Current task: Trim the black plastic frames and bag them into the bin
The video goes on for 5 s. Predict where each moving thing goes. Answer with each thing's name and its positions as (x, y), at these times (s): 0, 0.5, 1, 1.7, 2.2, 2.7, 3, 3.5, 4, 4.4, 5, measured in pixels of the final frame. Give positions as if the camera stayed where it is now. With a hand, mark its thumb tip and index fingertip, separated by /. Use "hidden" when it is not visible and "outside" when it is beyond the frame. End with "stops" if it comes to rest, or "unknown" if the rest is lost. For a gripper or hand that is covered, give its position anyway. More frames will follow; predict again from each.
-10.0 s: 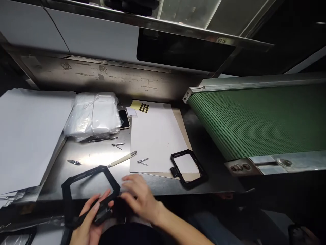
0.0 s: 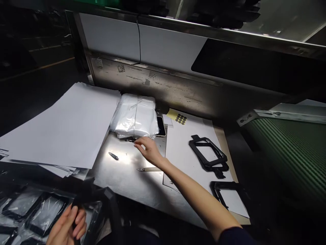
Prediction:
black plastic frame: (94, 216) outside outside outside outside outside outside outside outside outside outside
clear plastic bag: hidden (123, 124) (90, 189) (106, 220) (113, 216) (113, 209) (108, 215) (85, 216) (82, 229) (73, 228) (67, 231)
left hand: (80, 206)/(76, 217) (82, 204)/(89, 199) (78, 209)/(86, 210) (84, 230)/(89, 229) (86, 226)/(96, 222) (72, 228)/(79, 223) (65, 241)/(72, 230) (88, 229)/(91, 216) outside outside outside
right hand: (133, 145)/(133, 145) (128, 118)/(128, 120) (90, 202)/(88, 210) (100, 214)/(102, 225) (103, 215)/(100, 222) (134, 179)/(134, 186) (120, 179)/(127, 183) (75, 211)/(92, 207) (102, 226)/(105, 233) (89, 228)/(92, 235) (69, 223)/(71, 237)

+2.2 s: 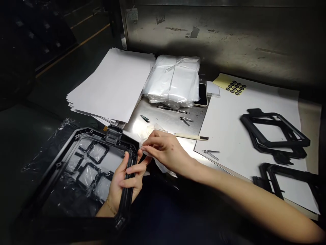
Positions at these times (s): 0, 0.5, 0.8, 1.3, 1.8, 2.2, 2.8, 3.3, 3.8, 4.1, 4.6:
black plastic frame: (79, 185) (86, 178) (119, 180) (136, 189) (124, 199) (114, 199) (114, 193) (114, 202) stops
clear plastic bag: (150, 150) (151, 146) (145, 150) (127, 149) (124, 158) (118, 156) (115, 157) (125, 166) (120, 161) (120, 166) (118, 172)
left hand: (129, 152)/(137, 151) (118, 154)/(124, 150) (115, 158)/(119, 155) (128, 159)/(130, 153) (115, 171)/(116, 166) (105, 177)/(106, 169) (107, 175)/(107, 168) (104, 178)/(107, 178) (100, 182)/(102, 180) stops
right hand: (144, 145)/(141, 149) (174, 123)/(172, 131) (158, 123)/(164, 130) (122, 140)/(133, 142) (139, 159)/(142, 164) (130, 158)/(132, 162) (117, 150)/(118, 160) (138, 192)/(138, 198) (138, 174)/(133, 177) (138, 187)/(132, 189) (136, 170)/(134, 174)

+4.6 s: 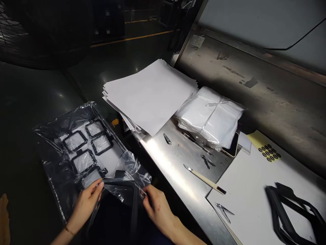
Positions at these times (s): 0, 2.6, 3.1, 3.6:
black plastic frame: (113, 210) (96, 173) (104, 165) (114, 161)
clear plastic bag: (125, 180) (94, 176) (105, 167) (114, 163)
left hand: (103, 182)/(102, 180) (98, 178)/(104, 177) (96, 172)/(98, 169) (110, 165)/(108, 164)
right hand: (146, 190)/(142, 192) (102, 200)/(104, 204) (125, 163)/(126, 164) (128, 167)/(128, 170)

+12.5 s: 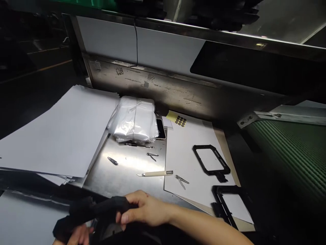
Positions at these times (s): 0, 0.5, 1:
right hand: (118, 210)/(118, 211) (126, 133)/(126, 129) (118, 132)/(119, 131)

